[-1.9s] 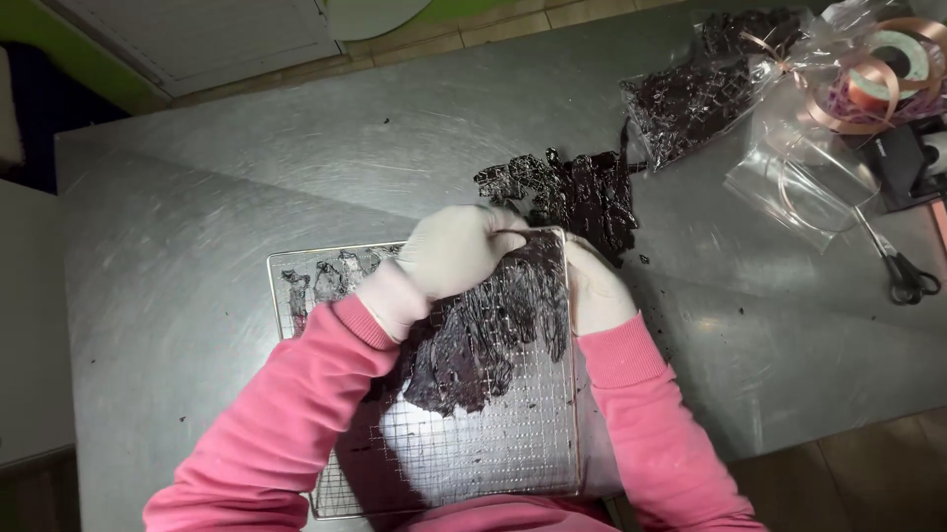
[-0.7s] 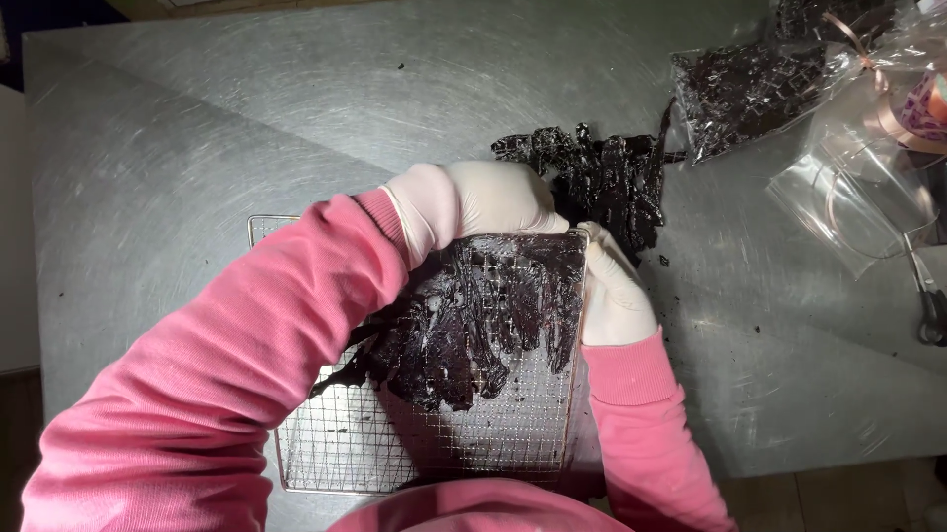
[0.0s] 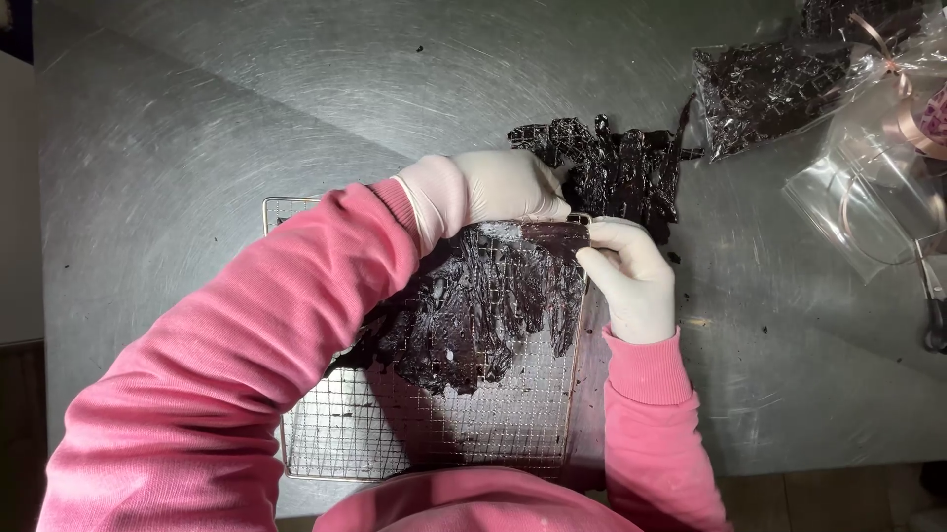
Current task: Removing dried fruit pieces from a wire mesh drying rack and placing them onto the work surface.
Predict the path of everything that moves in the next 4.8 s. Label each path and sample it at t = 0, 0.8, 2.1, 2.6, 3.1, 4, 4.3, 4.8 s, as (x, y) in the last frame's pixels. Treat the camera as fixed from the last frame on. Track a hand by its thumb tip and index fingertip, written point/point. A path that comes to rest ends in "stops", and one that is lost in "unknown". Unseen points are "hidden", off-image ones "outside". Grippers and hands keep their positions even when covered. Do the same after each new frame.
left hand: (577, 220)/(563, 218) (554, 207)/(551, 221) (535, 236)/(533, 233) (531, 240)/(528, 235) (528, 238)/(519, 233) (534, 241)/(515, 240) (534, 239)/(521, 237) (524, 252)/(526, 240)
right hand: (585, 255)/(595, 232) (579, 249)/(602, 221) (563, 256)/(563, 239) (554, 258)/(558, 240) (559, 254)/(557, 239) (523, 284)/(516, 273) (521, 279)/(507, 267) (536, 273)/(528, 235)

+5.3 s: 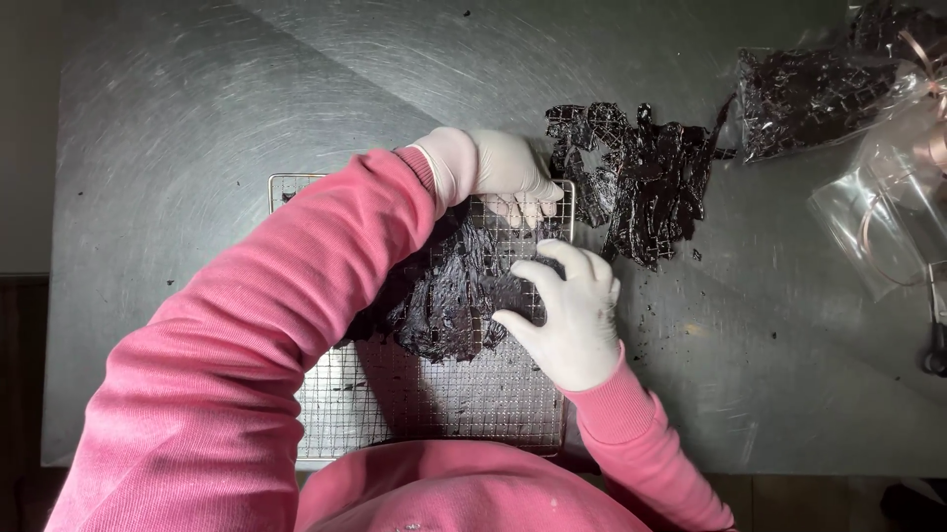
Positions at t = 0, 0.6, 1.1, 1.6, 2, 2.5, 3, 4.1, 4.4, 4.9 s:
wide dark dried fruit piece: (525, 303) (537, 294) (621, 221) (617, 198) stops
narrow dark dried fruit strip: (564, 278) (564, 278) (564, 278) (564, 278) (564, 278) (564, 278) (564, 278) (564, 278) (547, 272) (543, 276)
left hand: (563, 197)/(546, 213) (560, 205)/(559, 198) (563, 203)/(559, 211) (561, 217)/(566, 218) (555, 214)/(558, 214) (558, 215)/(563, 215) (555, 220)/(558, 215) (546, 218)/(549, 212) (549, 218)/(554, 213) (544, 210)/(543, 210)
right hand: (499, 318)/(517, 272) (541, 291)/(562, 240) (642, 224)/(671, 200) (572, 248)/(562, 217) (586, 239)/(568, 222) (583, 231)/(562, 218) (585, 246)/(585, 242) (569, 263)/(579, 217) (558, 258)/(564, 234) (557, 270)/(568, 242)

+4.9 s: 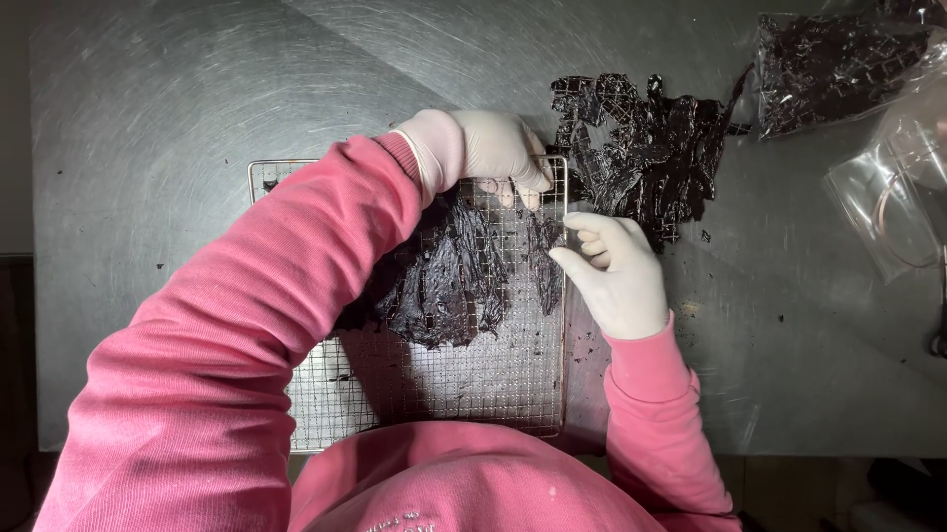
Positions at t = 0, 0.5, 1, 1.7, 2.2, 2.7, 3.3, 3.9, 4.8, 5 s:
wire mesh drying rack: (417, 300) (418, 299) (417, 299) (422, 297) (425, 297) (440, 296) stops
narrow dark dried fruit strip: (545, 262) (544, 263) (557, 249) (673, 186) hidden hidden hidden hidden hidden hidden
left hand: (546, 191)/(545, 190) (548, 188)/(542, 188) (542, 193)/(543, 187) (557, 171)/(550, 184) (581, 157)/(566, 168) (471, 236)/(463, 163) (500, 242)/(473, 154) (506, 249)/(480, 155) (503, 254)/(474, 158) (503, 255)/(471, 159)
right hand: (558, 253)/(570, 224) (558, 251)/(571, 230) (534, 263)/(583, 213) (678, 195)/(723, 162) (640, 198)/(535, 203) (662, 206)/(539, 209) (613, 216)/(541, 216) (625, 211)/(533, 220) (605, 207)/(545, 230) (600, 206)/(545, 232)

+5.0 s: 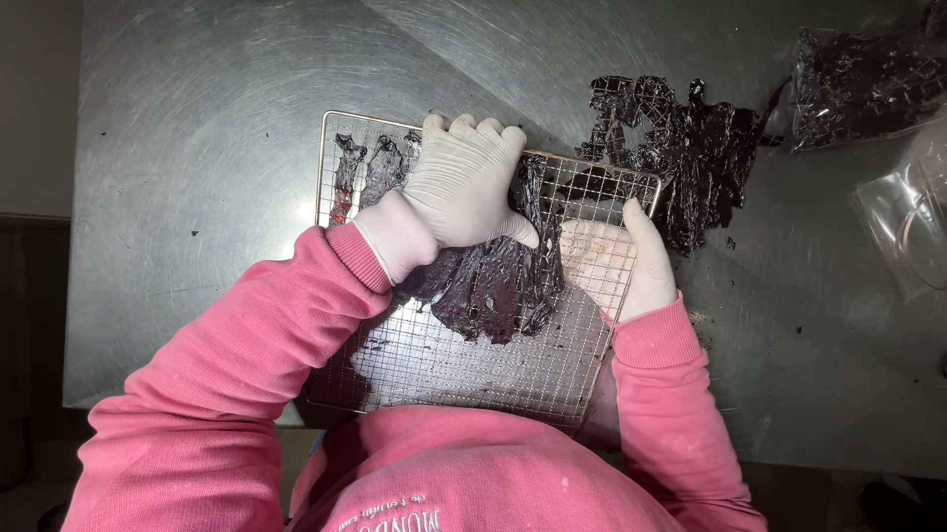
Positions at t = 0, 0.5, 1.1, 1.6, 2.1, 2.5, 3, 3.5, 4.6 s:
wire mesh drying rack: (466, 282) (465, 283) (463, 284) (447, 284) (443, 282) (441, 284) stops
thin dried fruit sliver: hidden hidden hidden (529, 246) (519, 234) (515, 230) (518, 235) (529, 225) hidden
left hand: (535, 246)/(510, 145) (534, 246)/(510, 146) (532, 243)/(504, 147) (502, 228)/(474, 140) (497, 222)/(461, 142) (486, 225)/(450, 149) (487, 220)/(455, 143) (479, 217)/(448, 145) (488, 286)/(459, 141)
right hand: (639, 201)/(577, 224) (638, 201)/(577, 223) (641, 195)/(574, 214) (560, 254)/(579, 222) (521, 260)/(540, 236) (524, 248)/(537, 232) (528, 253)/(535, 241) (530, 257)/(535, 244) (550, 276)/(528, 271)

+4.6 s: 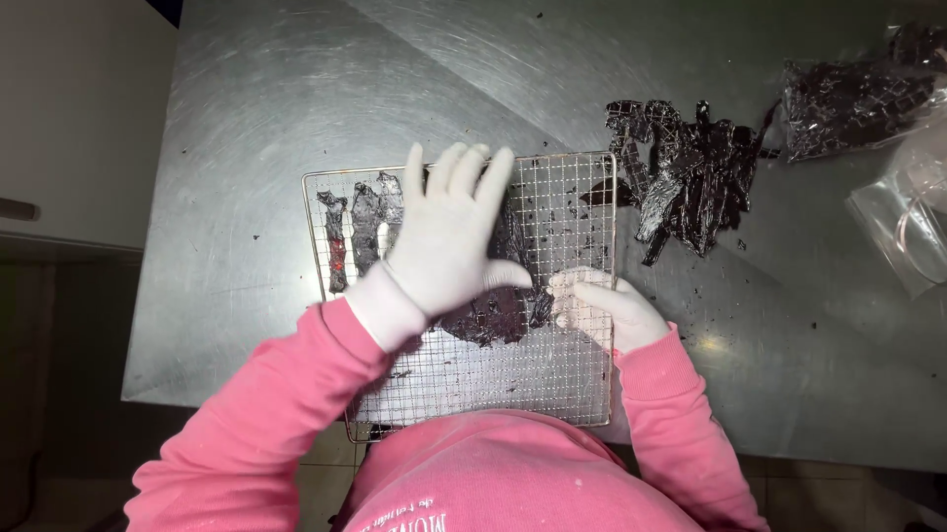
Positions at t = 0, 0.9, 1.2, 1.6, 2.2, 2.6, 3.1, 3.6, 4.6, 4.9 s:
wire mesh drying rack: (469, 296) (474, 293) (474, 291) (476, 287) (474, 293) (474, 293) (476, 298) (476, 294) (486, 301) (487, 303)
small dried fruit scrap: (542, 309) (542, 309) (542, 309) (550, 310) (561, 307) (555, 295) (638, 112) hidden hidden hidden
left hand: (529, 290)/(504, 155) (544, 363)/(555, 241) (543, 359)/(554, 240) (549, 326)/(550, 303) (544, 314)/(551, 297) (551, 294)/(540, 283) (636, 106)/(638, 101) (495, 131)/(479, 125) (496, 156)/(500, 159) (501, 157)/(500, 161)
right hand: (580, 284)/(557, 280) (581, 291)/(561, 281) (583, 287)/(560, 276) (593, 279)/(566, 272) (583, 277)/(559, 273) (583, 275)/(558, 272) (582, 279)/(559, 276) (590, 272)/(563, 272) (504, 124)/(526, 148) (503, 121)/(526, 152)

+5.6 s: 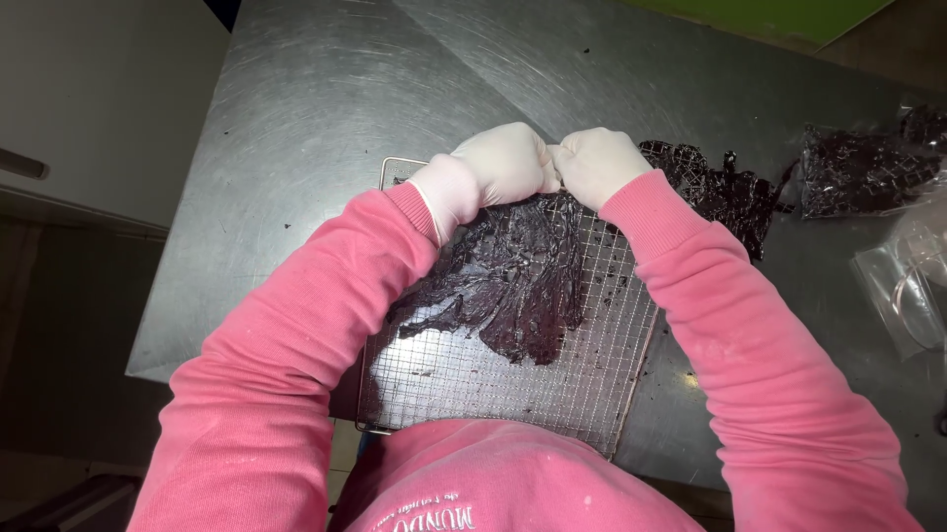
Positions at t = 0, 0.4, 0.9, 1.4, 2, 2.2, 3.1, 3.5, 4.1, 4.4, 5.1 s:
wire mesh drying rack: (506, 315) (504, 314) (503, 316) (504, 321) (509, 320) (505, 313) (503, 325) (505, 336) (510, 335) stops
left hand: (551, 188)/(547, 191) (553, 187)/(545, 189) (553, 190)/(549, 190) (554, 194)/(546, 199) (491, 179)/(484, 185) (460, 158)/(459, 164) (398, 182)/(404, 201) (408, 219)/(424, 224) (417, 220)/(435, 216) stops
right hand: (561, 147)/(571, 178) (549, 145)/(567, 183) (553, 157)/(560, 193) (557, 177)/(562, 201) (541, 177)/(562, 204) (544, 176)/(558, 199) (540, 168)/(556, 187) (405, 172)/(419, 195) (380, 170)/(416, 207) (381, 170)/(410, 209) (388, 168)/(423, 199)

